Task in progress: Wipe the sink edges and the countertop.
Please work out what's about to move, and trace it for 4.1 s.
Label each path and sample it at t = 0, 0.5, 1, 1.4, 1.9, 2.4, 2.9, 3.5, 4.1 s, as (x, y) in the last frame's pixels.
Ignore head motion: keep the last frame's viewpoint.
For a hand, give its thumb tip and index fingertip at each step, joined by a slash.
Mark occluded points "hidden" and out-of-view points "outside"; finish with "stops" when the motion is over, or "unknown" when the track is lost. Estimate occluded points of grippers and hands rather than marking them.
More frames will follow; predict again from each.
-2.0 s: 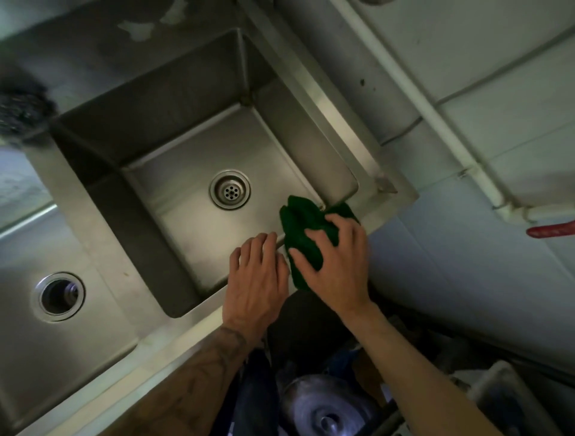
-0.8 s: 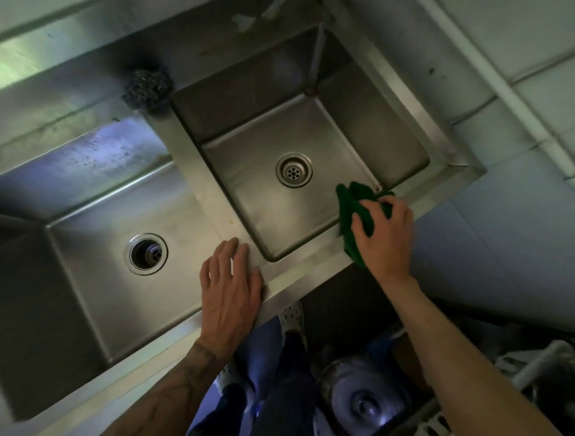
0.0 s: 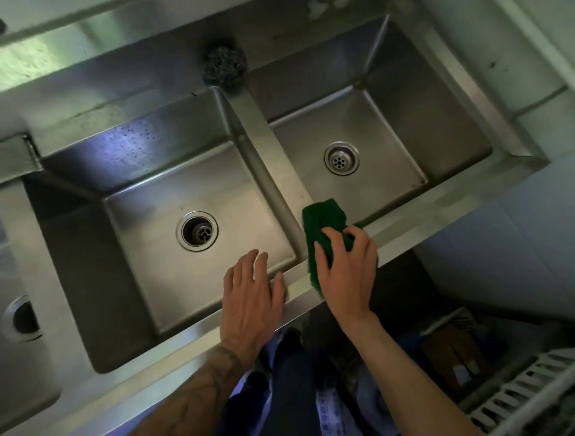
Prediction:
green rag: (327, 238) (311, 214) (291, 182) (257, 129) (245, 113) (247, 118) (312, 220) (302, 264) (245, 304)
left hand: (275, 274)/(262, 260) (274, 277)/(265, 265) (274, 277)/(266, 264) (275, 277)/(267, 265) (275, 277)/(267, 266) (275, 278)/(267, 265) (273, 276)/(265, 267) (266, 276)/(263, 266) (147, 358)/(147, 345)
right hand: (319, 244)/(329, 232) (301, 213)/(317, 206) (282, 186)/(292, 178) (249, 123)/(261, 117) (236, 103)/(252, 96) (241, 106)/(256, 99) (304, 220)/(313, 208) (294, 279)/(302, 265) (235, 308)/(247, 292)

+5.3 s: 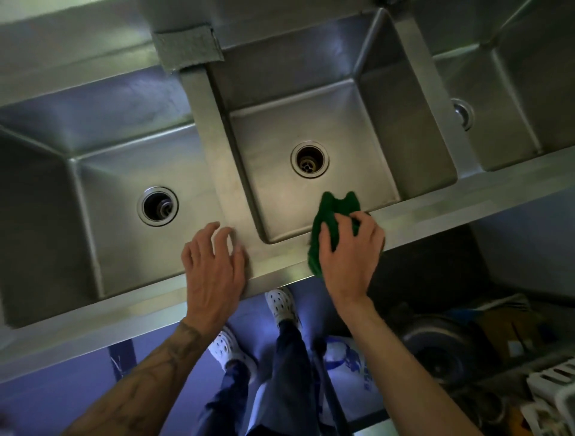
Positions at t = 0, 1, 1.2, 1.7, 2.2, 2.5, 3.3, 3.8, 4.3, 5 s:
green rag: (334, 228) (230, 190) (233, 201) (209, 131) (202, 117) (200, 108) (242, 243) (208, 273) (139, 296) (86, 312)
left hand: (231, 246)/(223, 234) (197, 264)/(190, 255) (198, 265)/(193, 258) (198, 266)/(193, 257) (200, 264)/(195, 257) (199, 264)/(194, 257) (197, 263)/(193, 257) (120, 293)/(122, 282) (68, 310)/(79, 296) outside
right hand: (329, 227)/(340, 221) (221, 181)/(237, 176) (224, 197)/(238, 188) (200, 125)/(213, 118) (193, 110)/(210, 103) (190, 103)/(203, 92) (237, 250)/(243, 231) (203, 278)/(212, 262) (137, 297)/(147, 283) (79, 316)/(89, 300)

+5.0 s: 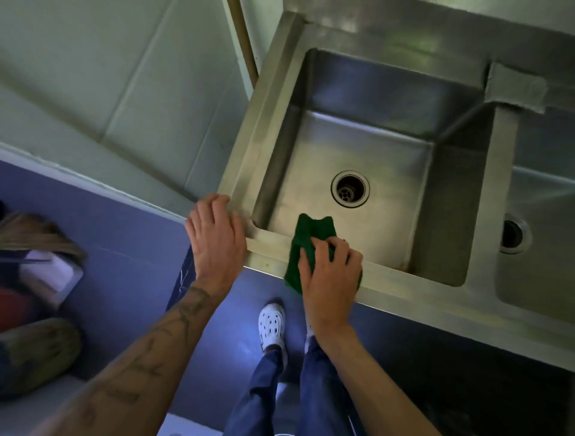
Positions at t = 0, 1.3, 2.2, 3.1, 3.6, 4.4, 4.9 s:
green rag: (314, 251) (243, 225) (249, 177) (275, 95) (282, 75) (282, 75) (286, 66)
left hand: (230, 216)/(226, 208) (227, 218)/(219, 214) (256, 169)/(241, 152) (291, 92)/(274, 76) (298, 70)/(281, 56) (298, 71)/(282, 58) (306, 68)/(296, 56)
right hand: (309, 251)/(320, 243) (333, 242)/(341, 232) (306, 237)/(308, 245) stops

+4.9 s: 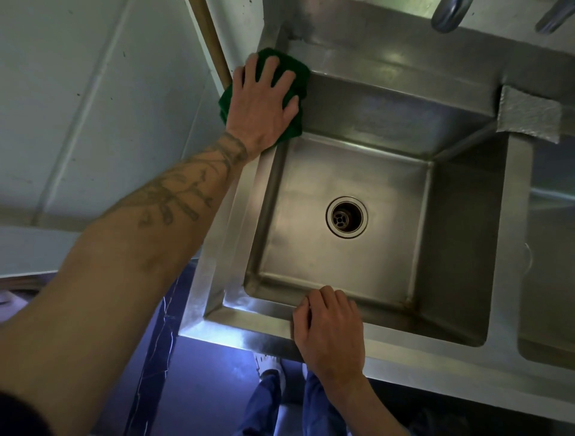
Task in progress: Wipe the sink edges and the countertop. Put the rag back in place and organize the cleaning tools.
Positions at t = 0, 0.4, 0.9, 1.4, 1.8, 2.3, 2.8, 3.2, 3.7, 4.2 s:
green rag: (271, 95) (258, 152) (261, 133) (228, 292) (271, 355) outside hidden hidden hidden hidden
left hand: (296, 100)/(282, 82) (280, 156)/(269, 137) (285, 133)/(272, 114) (231, 274)/(221, 256) (267, 319)/(253, 301) (397, 421)/(402, 387) outside outside outside outside
right hand: (309, 305)/(310, 312) (309, 304)/(311, 314) (311, 304)/(313, 313) (313, 304)/(317, 313) (314, 339)/(318, 322) outside/(429, 398) outside outside outside outside

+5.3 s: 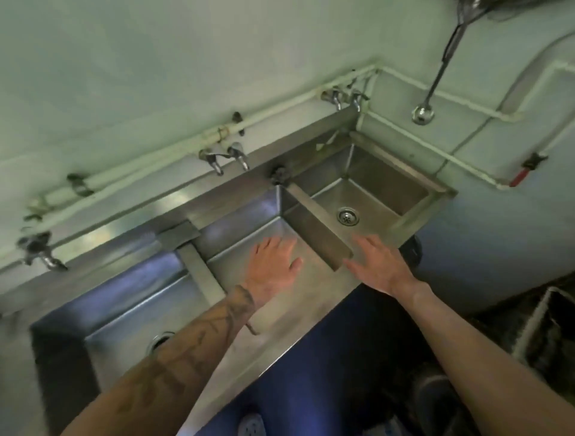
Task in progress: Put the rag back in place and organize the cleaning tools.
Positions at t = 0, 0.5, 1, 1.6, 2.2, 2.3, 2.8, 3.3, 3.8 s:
steel wool scrubber: (279, 175) (279, 175) hidden hidden (311, 210) (330, 227) (517, 427) outside outside
silver scouring sponge: (178, 236) (178, 236) (181, 233) (183, 229) (240, 213) (264, 219) (433, 366) outside outside
left hand: (299, 257)/(292, 239) (201, 240)/(194, 225) (199, 234)/(188, 225) (191, 229)/(188, 227) (236, 216)/(238, 216) (259, 222)/(261, 222) (422, 358)/(429, 352) outside outside
right hand: (344, 260)/(351, 238) (267, 209)/(269, 195) (283, 190)/(284, 176) (278, 189)/(280, 179) (305, 220)/(308, 203) (324, 238)/(328, 218) outside/(524, 415) outside outside

